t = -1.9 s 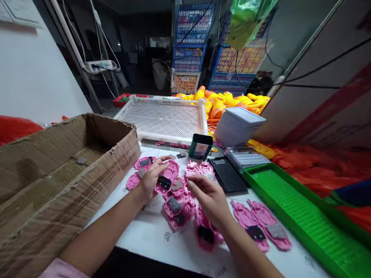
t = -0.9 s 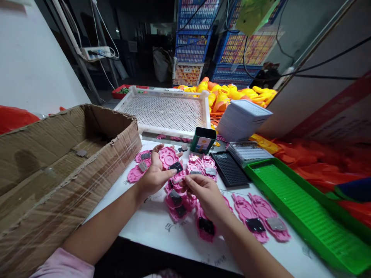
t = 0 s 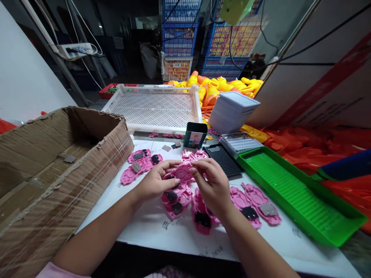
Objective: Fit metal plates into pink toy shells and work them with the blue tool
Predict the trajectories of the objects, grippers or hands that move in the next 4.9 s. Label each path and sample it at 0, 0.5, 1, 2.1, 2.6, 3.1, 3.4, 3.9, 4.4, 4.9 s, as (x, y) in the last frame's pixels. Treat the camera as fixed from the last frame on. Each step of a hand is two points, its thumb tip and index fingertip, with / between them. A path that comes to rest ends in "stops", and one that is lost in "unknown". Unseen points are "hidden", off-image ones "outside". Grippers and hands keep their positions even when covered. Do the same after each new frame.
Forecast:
pink toy shell with black plate: (181, 173) (181, 176) (181, 179) (178, 184) (174, 179) (162, 167) (175, 169) (185, 182) (183, 183) (180, 183)
left hand: (184, 183)/(186, 164) (185, 187)/(185, 173) (182, 191)/(184, 178) (175, 199)/(175, 181) (170, 198)/(173, 175) (162, 158)/(169, 160) (177, 166)/(178, 160) (186, 172)/(188, 163) (183, 168)/(181, 170) (179, 167)/(177, 170)
right hand: (192, 168)/(190, 166) (192, 168)/(189, 168) (191, 172)/(188, 172) (163, 145)/(160, 147) (153, 141)/(151, 141) (182, 156)/(188, 151) (186, 171)/(186, 166) (188, 167)/(182, 163) (188, 168)/(180, 166) (185, 173)/(178, 164)

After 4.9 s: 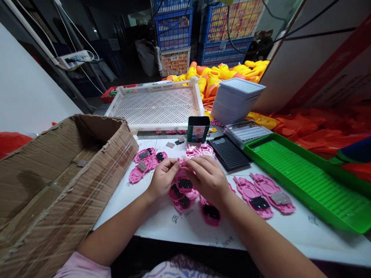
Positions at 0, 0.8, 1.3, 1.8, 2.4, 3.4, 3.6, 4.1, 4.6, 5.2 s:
pink toy shell with black plate: (184, 178) (178, 176) (173, 183) (169, 181) (173, 169) (205, 154) (204, 154) (202, 152) stops
pink toy shell with black plate: (158, 158) (158, 158) (158, 158) (158, 158) hidden (158, 160) (158, 159) (158, 152) stops
left hand: (181, 163)/(181, 166) (180, 168)/(179, 167) (172, 165)/(173, 166) (171, 163)/(177, 164) (166, 155)/(171, 150) (164, 166)/(157, 151) (163, 163)/(158, 154) (163, 156)/(157, 149) (164, 154)/(154, 145) (166, 154)/(154, 146)
right hand: (188, 168)/(180, 160) (182, 172)/(179, 167) (180, 190)/(177, 170) (186, 184)/(182, 166) (176, 183)/(173, 171) (207, 165)/(202, 149) (208, 161)/(204, 146) (222, 128)/(220, 129) (218, 130)/(219, 132) (215, 125)/(216, 119)

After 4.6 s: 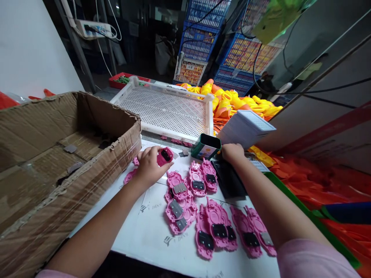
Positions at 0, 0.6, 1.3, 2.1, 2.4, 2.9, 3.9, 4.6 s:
pink toy shell with black plate: (163, 157) (166, 158) (183, 189) (178, 167) (181, 171) (184, 175) (184, 179) (186, 178)
left hand: (170, 163)/(162, 151) (174, 165)/(163, 153) (185, 179)/(195, 180) (178, 167)/(178, 160) (183, 172)/(176, 150) (188, 178)/(176, 151) (187, 180)/(181, 154) (177, 170)/(176, 160)
right hand: (223, 152)/(222, 154) (227, 149)/(227, 143) (201, 185)/(196, 179) (207, 178)/(204, 173) (206, 181)/(206, 171) (200, 183)/(200, 174) (195, 188)/(197, 194) (217, 171)/(202, 186)

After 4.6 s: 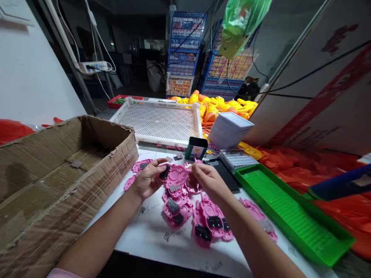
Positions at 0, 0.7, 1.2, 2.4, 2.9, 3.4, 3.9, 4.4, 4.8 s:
pink toy shell with black plate: (174, 174) (155, 159) (156, 162) (181, 186) (180, 193) (177, 197) (169, 196) (172, 181) (189, 176)
left hand: (167, 168)/(166, 161) (154, 162)/(152, 155) (160, 164)/(157, 155) (188, 190)/(185, 174) (182, 177)/(181, 181) (181, 178)/(180, 184) (181, 179)/(175, 184) (174, 167)/(174, 169) (167, 164)/(162, 158)
right hand: (194, 162)/(190, 179) (166, 153)/(170, 151) (172, 152)/(170, 153) (188, 179)/(183, 177) (187, 184)/(180, 181) (184, 185)/(181, 181) (192, 181)/(190, 182) (172, 199)/(171, 195) (184, 189)/(184, 178)

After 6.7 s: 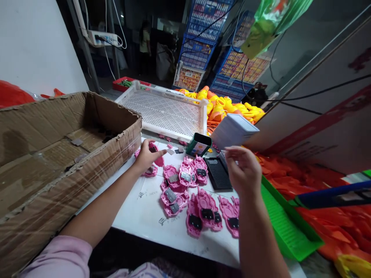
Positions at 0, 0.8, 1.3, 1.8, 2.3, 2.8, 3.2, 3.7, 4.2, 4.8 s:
pink toy shell with dark grey plate: (154, 154) (184, 165) (185, 169) (185, 169) (188, 173) (186, 191) (180, 186) (184, 177) (189, 183) (194, 187)
left hand: (166, 151)/(155, 142) (181, 160)/(166, 155) (185, 165)/(173, 158) (186, 166)/(173, 158) (186, 167)/(178, 159) (182, 199)/(185, 185) (181, 195)/(187, 177) (186, 183)/(188, 167) (192, 188)/(186, 170) (193, 176)/(190, 176)
right hand: (226, 154)/(226, 151) (199, 169)/(194, 169) (196, 170)/(192, 172) (196, 169)/(191, 172) (199, 170)/(198, 177) (184, 139)/(181, 151) (163, 149)/(167, 149) (203, 162)/(201, 148) (193, 176)/(195, 173) (197, 177)/(196, 179)

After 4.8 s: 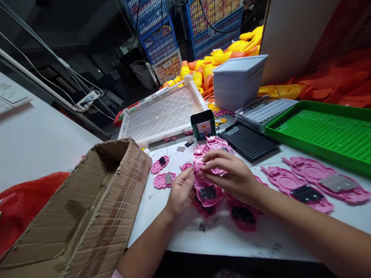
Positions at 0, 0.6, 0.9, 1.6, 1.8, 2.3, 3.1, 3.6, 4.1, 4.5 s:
pink toy shell with dark grey plate: (204, 184) (201, 192) (194, 192) (188, 173) (189, 168) (284, 188) (277, 189) stops
pink toy shell with silver plate: (165, 180) (165, 180) (165, 180) (165, 180) (165, 179) (167, 177) (166, 169) (167, 167) (172, 173) (176, 167)
left hand: (195, 173)/(201, 170) (194, 175)/(197, 176) (191, 175)/(194, 180) (185, 165)/(186, 169) (171, 160)/(183, 158) (174, 191)/(171, 174) (175, 172)/(173, 162) (175, 169)/(172, 163) (167, 165)/(167, 164) (173, 164)/(167, 154)
right hand: (202, 170)/(203, 173) (199, 180)/(197, 174) (201, 188)/(198, 173) (191, 197)/(187, 188) (195, 186)/(189, 181) (294, 211)/(277, 188) (232, 116)/(233, 119) (233, 120)/(234, 122) (210, 140)/(213, 141) (195, 168)/(192, 171)

